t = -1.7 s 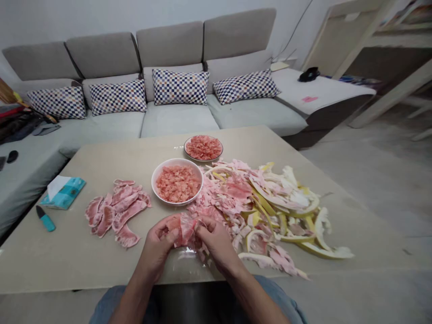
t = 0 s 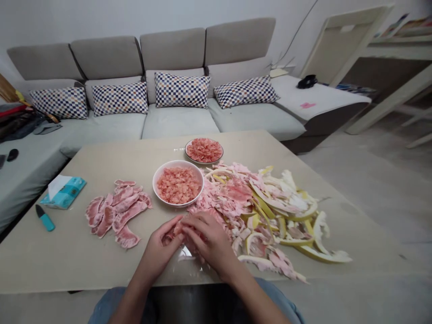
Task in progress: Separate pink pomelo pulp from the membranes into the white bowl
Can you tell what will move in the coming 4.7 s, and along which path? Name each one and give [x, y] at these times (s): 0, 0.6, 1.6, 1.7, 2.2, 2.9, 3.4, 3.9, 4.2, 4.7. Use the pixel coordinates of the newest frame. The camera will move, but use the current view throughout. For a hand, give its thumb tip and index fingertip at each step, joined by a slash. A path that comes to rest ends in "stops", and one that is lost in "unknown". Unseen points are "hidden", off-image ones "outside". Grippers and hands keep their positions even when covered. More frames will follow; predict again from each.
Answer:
pink pomelo segment: [178, 231] [177, 228] [174, 228] [172, 228] [167, 223] [168, 223] [169, 225] [169, 226] [170, 226] [170, 229]
left hand: [185, 232]/[183, 215] [178, 230]/[178, 213] [176, 232]/[175, 220] [174, 232]/[175, 220] [168, 228]/[171, 219] [172, 225]/[168, 216] [174, 226]/[169, 220] [174, 226]/[169, 220] [176, 227]/[171, 216] [177, 229]/[174, 223]
right hand: [186, 229]/[180, 222] [188, 197]/[183, 183] [178, 233]/[172, 223] [179, 232]/[171, 225] [184, 224]/[179, 225] [191, 220]/[182, 213] [190, 212]/[185, 214] [196, 222]/[187, 229] [187, 218]/[181, 220] [186, 216]/[179, 217]

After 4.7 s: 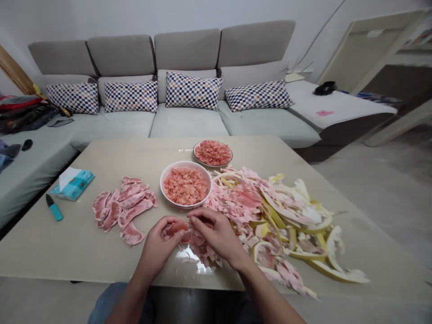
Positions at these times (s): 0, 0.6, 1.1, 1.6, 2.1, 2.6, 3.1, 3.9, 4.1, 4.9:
left hand: [185, 230]/[181, 223] [185, 231]/[180, 224] [185, 232]/[182, 225] [181, 229]/[177, 222] [180, 229]/[176, 221] [180, 230]/[176, 223] [181, 231]/[176, 224] [178, 230]/[173, 224] [176, 227]/[173, 218] [182, 226]/[174, 239]
right hand: [194, 218]/[187, 218] [198, 217]/[190, 220] [185, 225]/[183, 226] [187, 219]/[185, 220] [181, 229]/[181, 216] [186, 218]/[182, 218] [185, 221]/[182, 219] [193, 214]/[188, 216] [193, 214]/[187, 213] [184, 217]/[183, 214]

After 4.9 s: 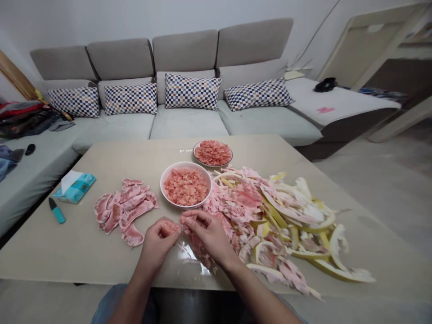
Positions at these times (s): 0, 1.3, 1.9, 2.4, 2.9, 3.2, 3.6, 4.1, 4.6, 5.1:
pink pomelo segment: [175, 229] [175, 232] [172, 235] [171, 231] [166, 230] [173, 230] [172, 216] [170, 208] [173, 206] [173, 207]
left hand: [182, 227]/[174, 240] [182, 226]/[183, 229] [178, 227]/[179, 230] [181, 229]/[184, 229] [174, 224]/[177, 227] [179, 230]/[183, 226] [185, 212]/[182, 204] [176, 191]/[175, 192] stops
right hand: [184, 218]/[183, 215] [180, 226]/[179, 217] [189, 218]/[186, 216] [181, 228]/[180, 222] [183, 230]/[181, 225] [187, 227]/[183, 217] [186, 215]/[178, 208] [187, 184]/[182, 183] [180, 191]/[179, 192] [187, 186]/[185, 189]

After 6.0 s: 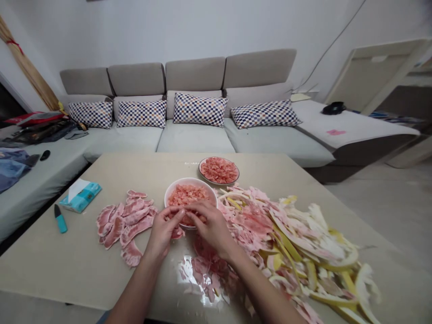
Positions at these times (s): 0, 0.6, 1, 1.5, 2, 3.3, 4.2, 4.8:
pink pomelo segment: [178, 228] [174, 221] [178, 222] [194, 231] [195, 231] [197, 235] [188, 225] [182, 221]
left hand: [186, 211]/[184, 209] [182, 201]/[180, 195] [173, 205]/[180, 203] [193, 232]/[183, 212] [199, 236]/[191, 219] [200, 241]/[198, 230] [187, 227]/[181, 219] [178, 216]/[174, 211]
right hand: [190, 212]/[182, 209] [204, 200]/[202, 199] [187, 223]/[182, 212] [196, 239]/[195, 232] [201, 235]/[197, 234] [205, 230]/[202, 238] [193, 216]/[196, 231] [194, 211]/[192, 209]

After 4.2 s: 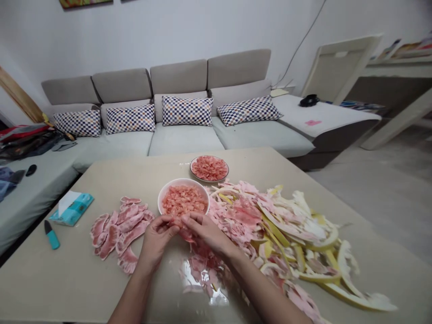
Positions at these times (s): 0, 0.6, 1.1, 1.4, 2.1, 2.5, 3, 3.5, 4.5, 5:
left hand: [179, 227]/[173, 221] [170, 217]/[166, 213] [173, 219]/[172, 212] [175, 220]/[174, 213] [180, 224]/[175, 216] [181, 226]/[178, 222] [181, 227]/[181, 229] [180, 226]/[180, 217] [186, 229]/[186, 223] [187, 231]/[186, 225]
right hand: [183, 216]/[188, 230] [185, 211]/[183, 209] [193, 206]/[187, 207] [185, 221]/[185, 212] [178, 232]/[187, 237] [184, 236]/[196, 249] [189, 236]/[197, 247] [196, 237]/[194, 239] [191, 229]/[189, 223] [192, 223]/[189, 226]

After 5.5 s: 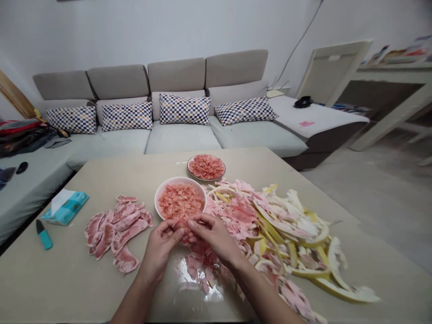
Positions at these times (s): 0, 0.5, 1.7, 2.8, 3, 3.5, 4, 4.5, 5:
pink pomelo segment: [184, 229] [186, 228] [173, 219] [173, 227] [169, 228] [170, 231] [164, 233] [170, 231] [171, 231]
left hand: [185, 230]/[183, 225] [183, 229]/[180, 224] [169, 214]/[167, 212] [178, 219]/[178, 220] [175, 218]/[174, 220] [176, 220]/[174, 224] [172, 219]/[169, 221] [177, 220]/[175, 225] [175, 222]/[172, 224]
right hand: [188, 222]/[187, 225] [192, 221]/[189, 225] [173, 203]/[178, 209] [174, 210]/[174, 213] [172, 215]/[172, 211] [179, 220]/[180, 217] [187, 201]/[181, 200] [176, 221]/[177, 225] [180, 219]/[183, 221]

